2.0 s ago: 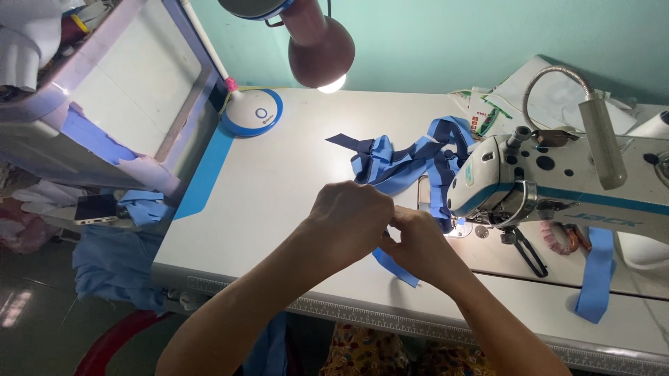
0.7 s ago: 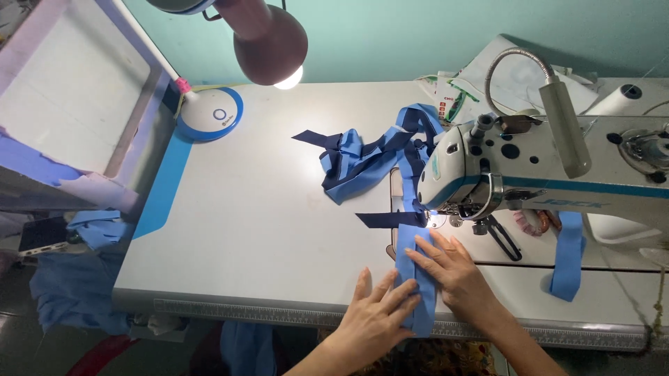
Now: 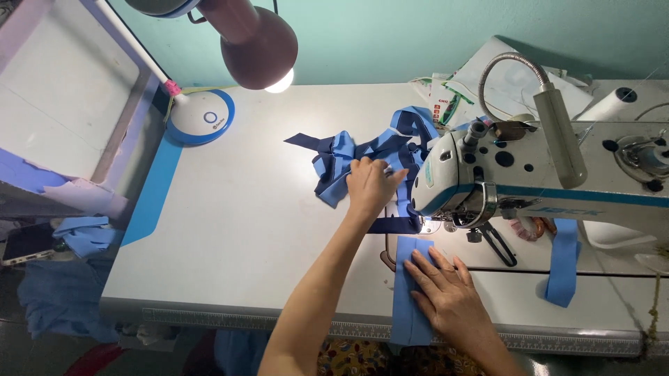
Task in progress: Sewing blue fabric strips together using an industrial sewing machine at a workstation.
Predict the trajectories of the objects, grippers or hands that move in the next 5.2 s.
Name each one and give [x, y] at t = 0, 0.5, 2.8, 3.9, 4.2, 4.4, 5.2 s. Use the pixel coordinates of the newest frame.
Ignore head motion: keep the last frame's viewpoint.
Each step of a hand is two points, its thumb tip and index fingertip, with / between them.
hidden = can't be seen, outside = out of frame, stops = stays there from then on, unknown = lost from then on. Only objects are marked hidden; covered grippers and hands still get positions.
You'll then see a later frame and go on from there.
long blue and navy sewn strip: [383, 157] [364, 158] [130, 240] [276, 267] [267, 269] [250, 262] [275, 256]
left hand: [402, 174]/[388, 169] [335, 164]/[334, 169] [9, 212]/outside [247, 226]/[247, 223] [254, 218]/[254, 213] [175, 216]/[169, 212] [295, 155]/[300, 145]
right hand: [412, 296]/[407, 262] [411, 296]/[406, 262] [421, 283]/[414, 255] [417, 291]/[411, 260] stops

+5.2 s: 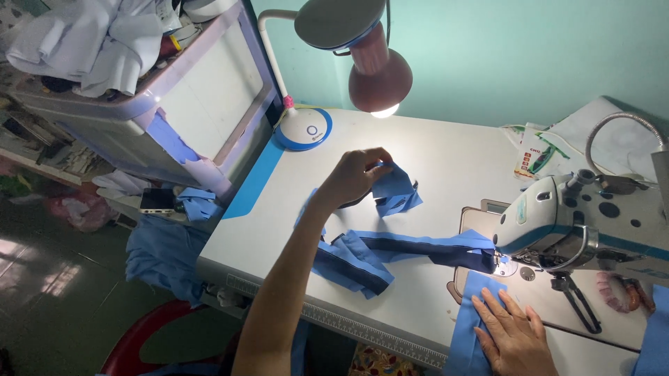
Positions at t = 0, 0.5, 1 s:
long blue and navy sewn strip: [355, 251] [363, 243] [347, 238]
left hand: [388, 170]/[394, 162] [397, 154]/[406, 150] [324, 103]/[331, 98]

